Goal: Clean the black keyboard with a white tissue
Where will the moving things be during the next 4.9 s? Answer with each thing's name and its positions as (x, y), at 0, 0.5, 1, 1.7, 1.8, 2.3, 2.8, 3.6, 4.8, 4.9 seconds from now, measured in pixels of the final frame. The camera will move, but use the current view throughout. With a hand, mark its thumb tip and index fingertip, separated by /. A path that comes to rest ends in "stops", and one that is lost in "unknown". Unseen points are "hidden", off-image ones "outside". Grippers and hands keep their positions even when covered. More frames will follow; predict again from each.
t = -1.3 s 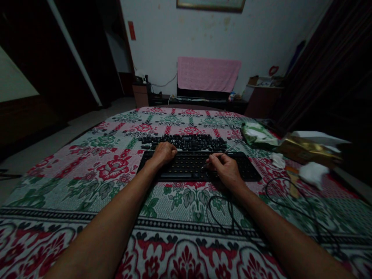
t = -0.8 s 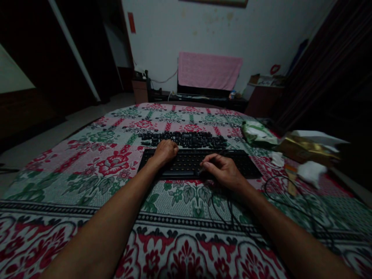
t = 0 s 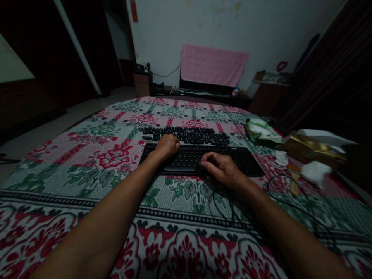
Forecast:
thin metal tweezers: (202, 163) (203, 161) (202, 148) stops
small black keycap: (201, 170) (200, 169) (196, 148) (195, 149) (195, 149) (180, 142) (180, 141) hidden hidden hidden
left hand: (179, 144)/(178, 147) (178, 144)/(178, 146) (191, 150)/(193, 148) (192, 153)/(194, 154) (191, 150)/(192, 150) (179, 142)/(180, 141) stops
right hand: (204, 164)/(202, 164) (203, 153)/(203, 159) (204, 141)/(204, 144) (201, 145)/(201, 146) stops

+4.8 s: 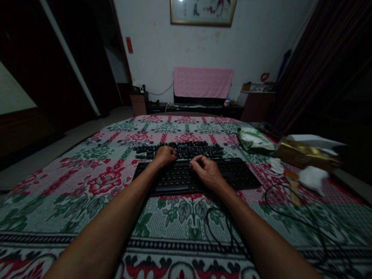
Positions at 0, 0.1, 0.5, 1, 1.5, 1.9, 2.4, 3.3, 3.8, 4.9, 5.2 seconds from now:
thin metal tweezers: (192, 165) (192, 165) (192, 165) (191, 165) (191, 166) (182, 177) (176, 183) (175, 183) (178, 177) (176, 176) (175, 181)
left hand: (174, 158)/(175, 157) (174, 158)/(176, 157) (174, 158)/(174, 156) (163, 156)/(163, 157) (163, 168)/(165, 162) stops
right hand: (192, 162)/(193, 164) (192, 162)/(192, 164) (192, 162)/(193, 164) (192, 162)/(192, 164) (193, 162)/(193, 164) (182, 170)/(184, 171) (176, 178)/(177, 178) (172, 188)/(173, 188) (174, 177)/(175, 179) (171, 188)/(171, 187) (171, 185)/(173, 185)

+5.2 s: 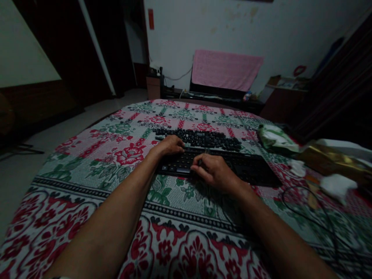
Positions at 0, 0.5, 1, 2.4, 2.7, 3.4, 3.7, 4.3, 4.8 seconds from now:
thin metal tweezers: (197, 164) (199, 165) (201, 161) (199, 161) (198, 159) (200, 163) (202, 163) (208, 164) (206, 166)
left hand: (183, 151)/(185, 148) (183, 151)/(185, 148) (183, 152)/(185, 148) (183, 151)/(185, 148) (183, 151)/(185, 148) (184, 151)/(185, 150) (185, 153)/(186, 151) (188, 152)/(190, 150) (191, 179)/(188, 149)
right hand: (194, 167)/(195, 168) (199, 159)/(200, 161) (199, 158)/(200, 161) (196, 159)/(198, 161) (194, 166)/(195, 167) (197, 162)/(199, 164) (198, 161)/(199, 163) (204, 170)/(203, 167) (204, 169)/(202, 168)

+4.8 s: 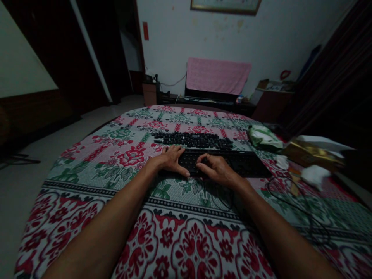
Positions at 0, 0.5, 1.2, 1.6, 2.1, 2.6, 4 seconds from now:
thin metal tweezers: (201, 163) (201, 161) (200, 165) (199, 163) (203, 156) (209, 154) (218, 150)
long black spacebar keycap: (194, 171) (194, 171) (194, 171) (194, 171) (190, 165) (199, 168) (174, 147)
left hand: (188, 176)/(185, 150) (187, 180)/(186, 150) (187, 180)/(187, 151) (188, 179)/(187, 151) (188, 180)/(187, 151) (191, 167)/(193, 162) (168, 147)/(165, 149)
right hand: (199, 165)/(198, 165) (195, 167)/(195, 168) (199, 160)/(200, 161) (195, 168)/(195, 169) (204, 154)/(204, 153) (207, 151)/(208, 154) (209, 150)/(209, 154)

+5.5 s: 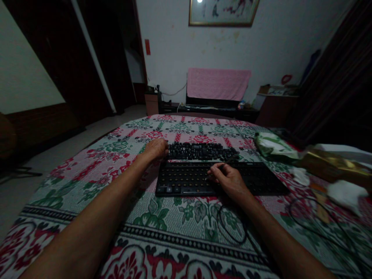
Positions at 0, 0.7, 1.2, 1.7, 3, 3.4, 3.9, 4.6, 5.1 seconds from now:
thin metal tweezers: (216, 169) (196, 181) (188, 185) (185, 184) (184, 182) (189, 174) (193, 169) (196, 169) (196, 167)
small black keycap: (177, 190) (177, 190) (177, 190) (177, 190) (177, 190) (183, 183) (188, 174) (164, 162) (162, 162)
left hand: (166, 152)/(166, 153) (171, 165)/(170, 165) (173, 164)/(170, 166) (173, 164)/(170, 167) (174, 164)/(172, 164) (172, 163)/(173, 164) (187, 179)/(188, 177) (162, 164)/(163, 161) (159, 164)/(160, 157)
right hand: (211, 167)/(213, 171) (196, 180)/(196, 178) (183, 189)/(182, 186) (181, 190)/(182, 190) (180, 180)/(182, 182) (188, 170)/(189, 171) (191, 167)/(192, 167) (193, 168)/(193, 171) (192, 168)/(194, 171)

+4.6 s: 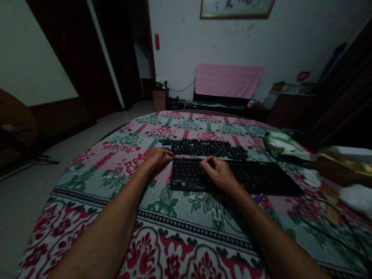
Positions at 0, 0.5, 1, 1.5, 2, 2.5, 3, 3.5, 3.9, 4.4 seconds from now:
thin metal tweezers: (205, 164) (205, 162) (205, 162) (206, 162) (206, 162) (196, 170) (187, 179) stops
left hand: (172, 158)/(172, 155) (169, 158)/(170, 151) (168, 155)/(168, 152) (168, 153)/(168, 148) (168, 153)/(167, 150) (173, 153)/(175, 151) (176, 161)/(178, 158) stops
right hand: (203, 163)/(203, 165) (202, 162)/(203, 165) (202, 163)/(203, 166) (202, 163)/(203, 166) (202, 163)/(202, 166) (194, 167)/(195, 167) (185, 178)/(185, 178) (185, 179)/(186, 178) (184, 180)/(184, 179) (186, 177)/(187, 177)

